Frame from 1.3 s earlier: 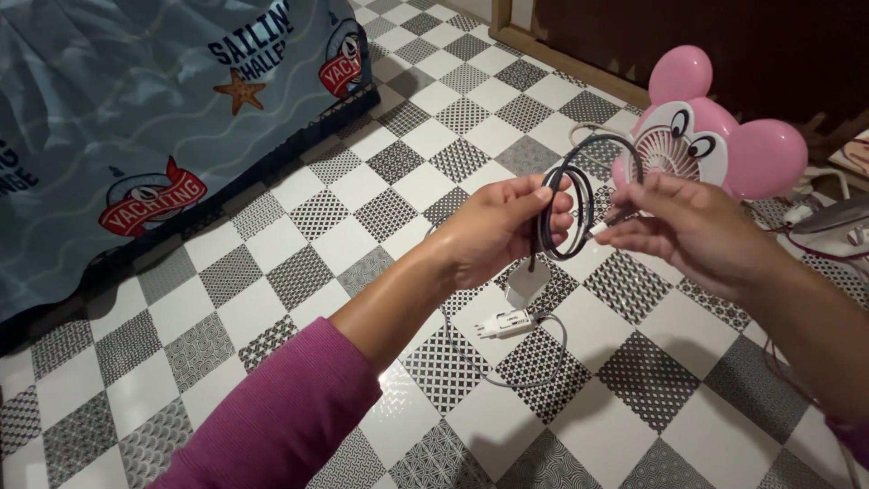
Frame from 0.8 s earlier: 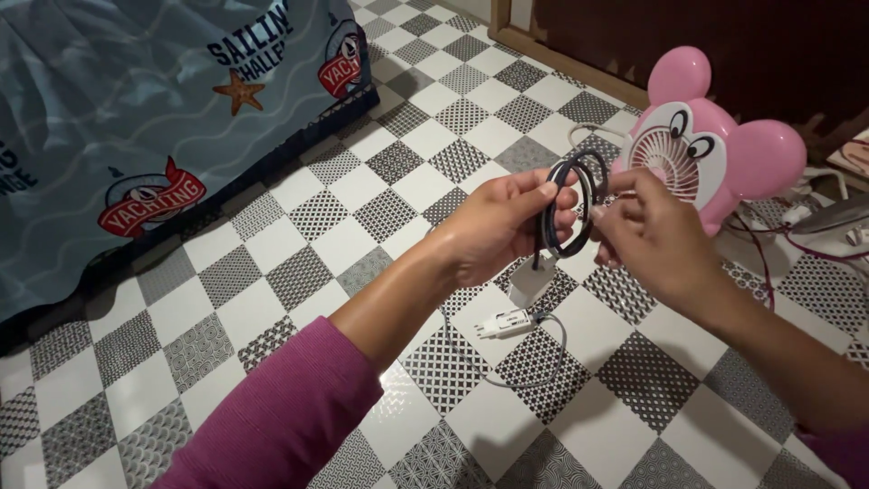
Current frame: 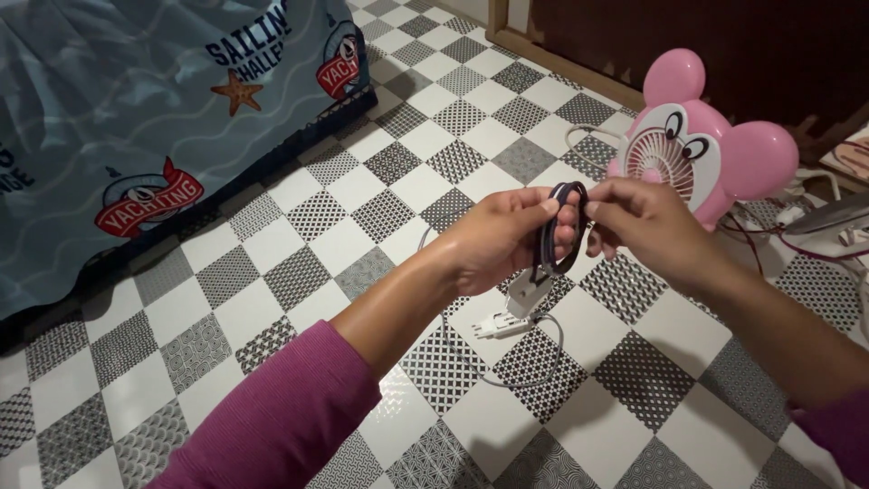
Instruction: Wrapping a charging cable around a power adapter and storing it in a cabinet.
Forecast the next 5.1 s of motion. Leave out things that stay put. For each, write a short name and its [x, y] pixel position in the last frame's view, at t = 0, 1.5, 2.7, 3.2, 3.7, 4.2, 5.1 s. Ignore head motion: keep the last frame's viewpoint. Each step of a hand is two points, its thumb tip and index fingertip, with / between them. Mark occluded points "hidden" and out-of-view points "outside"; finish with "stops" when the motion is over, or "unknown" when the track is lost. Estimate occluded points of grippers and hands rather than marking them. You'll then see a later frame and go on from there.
white power adapter with coiled black cable: [554, 242] [555, 220] [556, 215] [543, 214] [544, 215] [549, 200] [540, 203]
left hand: [555, 197]/[576, 206] [542, 169]/[565, 179] [543, 166]/[569, 175] [528, 165]/[553, 180] [537, 170]/[560, 170] [538, 152]/[567, 152] [530, 154]/[556, 155]
right hand: [592, 206]/[576, 210] [550, 257]/[577, 251] [560, 234]/[564, 197] [576, 221]/[561, 212] [570, 224]/[558, 223] [581, 205]/[564, 176] [558, 222]/[565, 208]

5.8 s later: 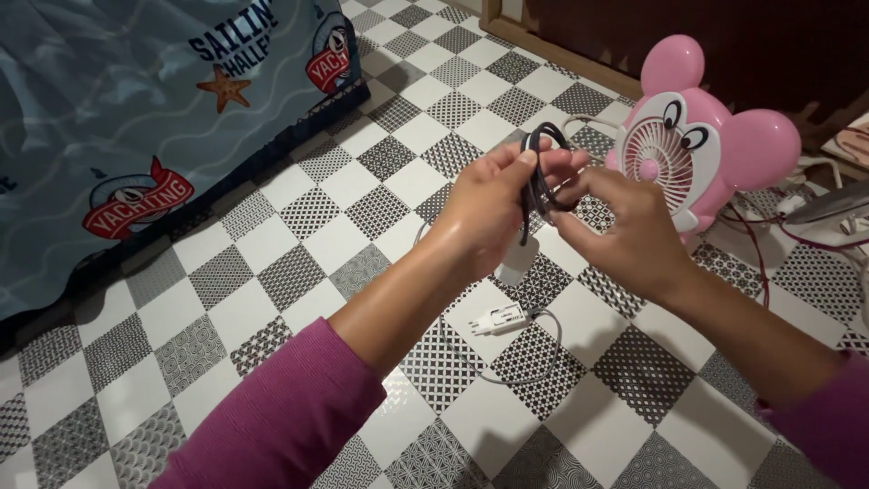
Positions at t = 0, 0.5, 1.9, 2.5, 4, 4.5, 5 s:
white power adapter with coiled black cable: [536, 193] [547, 184] [553, 214] [546, 217] [606, 215] [596, 226] [627, 226]
left hand: [525, 148]/[553, 151] [528, 135]/[556, 135] [541, 159]/[563, 175] [536, 165]/[553, 177] [530, 218]/[539, 199] [519, 215]/[530, 204] [572, 224]/[590, 217]
right hand: [554, 216]/[563, 201] [623, 178]/[637, 149] [546, 255]/[551, 137] [531, 261]/[548, 140] [677, 202]/[650, 182] [669, 221]/[646, 202] [679, 181]/[648, 164]

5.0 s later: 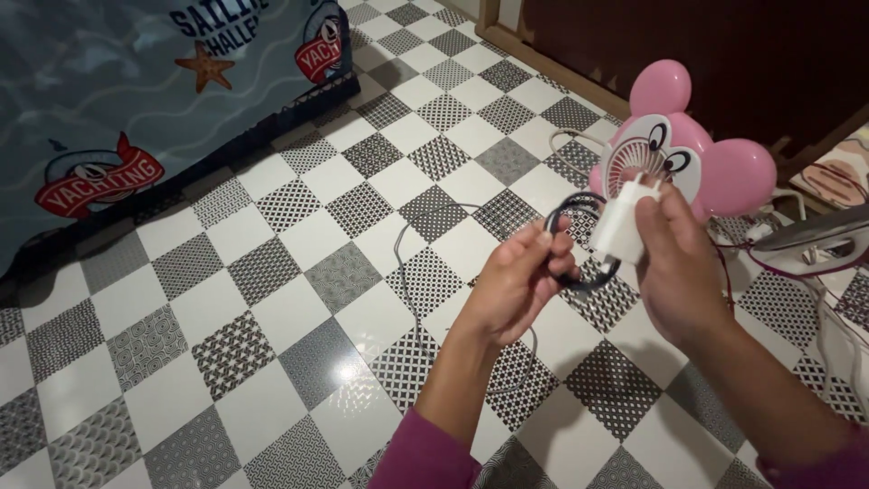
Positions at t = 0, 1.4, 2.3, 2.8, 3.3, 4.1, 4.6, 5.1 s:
white power adapter with coiled black cable: [602, 236] [567, 266] [574, 263] [572, 260] [570, 256] [545, 240] [534, 206] outside
left hand: [549, 231]/[566, 226] [526, 235]/[534, 260] [532, 235]/[541, 257] [529, 233]/[542, 254] [568, 254]/[562, 242] [547, 237]/[546, 234] [536, 203]/[533, 202] outside
right hand: [654, 196]/[625, 178] [552, 264]/[561, 238] [563, 240]/[567, 223] [564, 235]/[564, 227] [569, 229]/[571, 219] [561, 238]/[547, 234] [550, 201]/[536, 199] outside

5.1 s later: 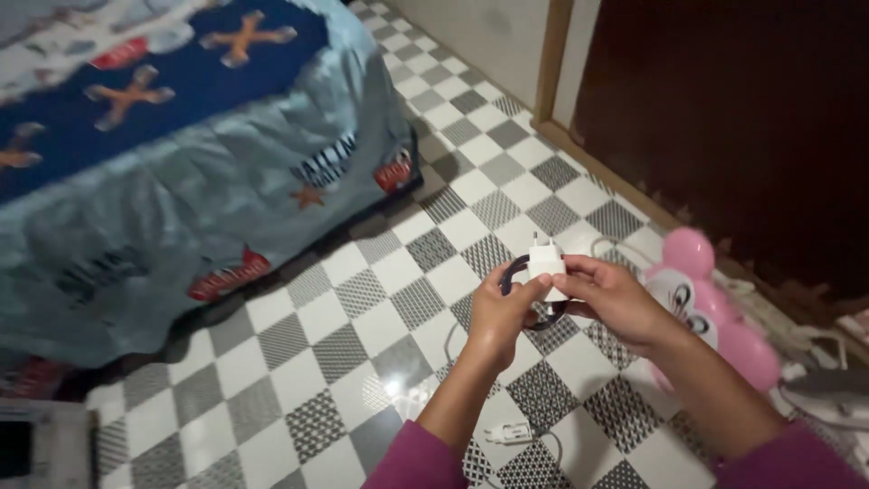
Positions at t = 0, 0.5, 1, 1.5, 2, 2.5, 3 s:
white power adapter with coiled black cable: [542, 277] outside hidden hidden hidden hidden hidden
left hand: [545, 279]/[531, 266] outside unknown
right hand: [559, 276]/[546, 267] outside unknown

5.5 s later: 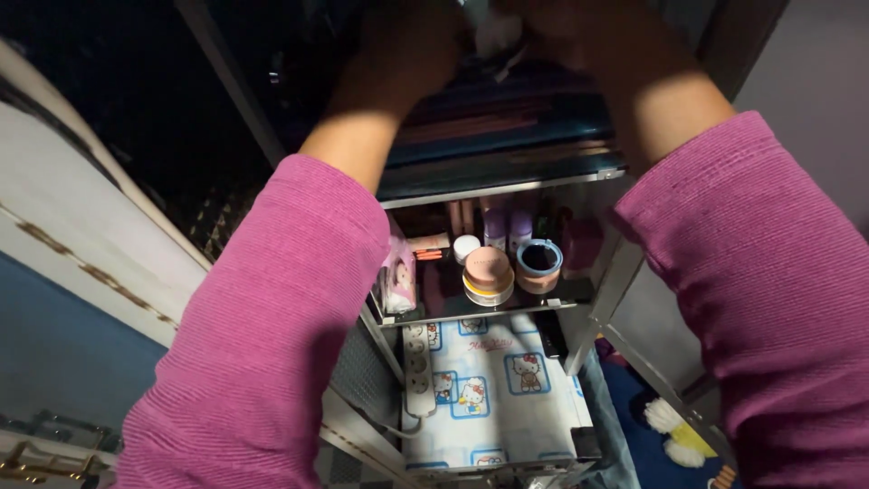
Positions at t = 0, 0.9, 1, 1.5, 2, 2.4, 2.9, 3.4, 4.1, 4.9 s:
white power adapter with coiled black cable: [496, 37] [497, 48] [500, 52] [500, 56] [500, 50] [497, 50] [492, 54] [496, 47] [495, 50] [505, 46]
left hand: [459, 33]/[458, 24] [467, 78]/[463, 60] [468, 75]/[460, 56] [468, 68]/[464, 42] [465, 74]/[453, 54] [465, 79]/[453, 58] [461, 77]/[453, 58] [458, 86]/[452, 65] [459, 81]/[469, 61] [475, 50]/[493, 47]

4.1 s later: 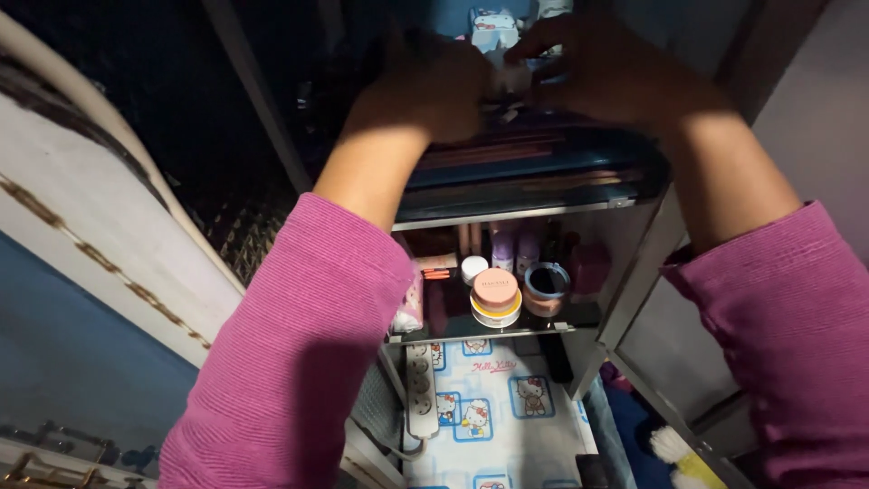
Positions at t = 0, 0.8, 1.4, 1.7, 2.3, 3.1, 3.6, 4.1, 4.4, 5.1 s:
left hand: [473, 109]/[483, 91] [488, 80]/[505, 77] [472, 98]/[483, 86] [468, 99]/[498, 85] [461, 58]/[470, 35] [472, 77]/[478, 76] [466, 79]/[476, 79] [464, 86]/[464, 92] [472, 91]/[471, 89] [490, 105]/[501, 80]
right hand: [528, 99]/[516, 55] [523, 96]/[518, 51] [531, 92]/[520, 41] [520, 84]/[516, 46] [526, 91]/[515, 51] [524, 86]/[517, 53] [547, 91]/[540, 65] [531, 100]/[525, 90] [529, 113]/[525, 92] [525, 102]/[521, 84]

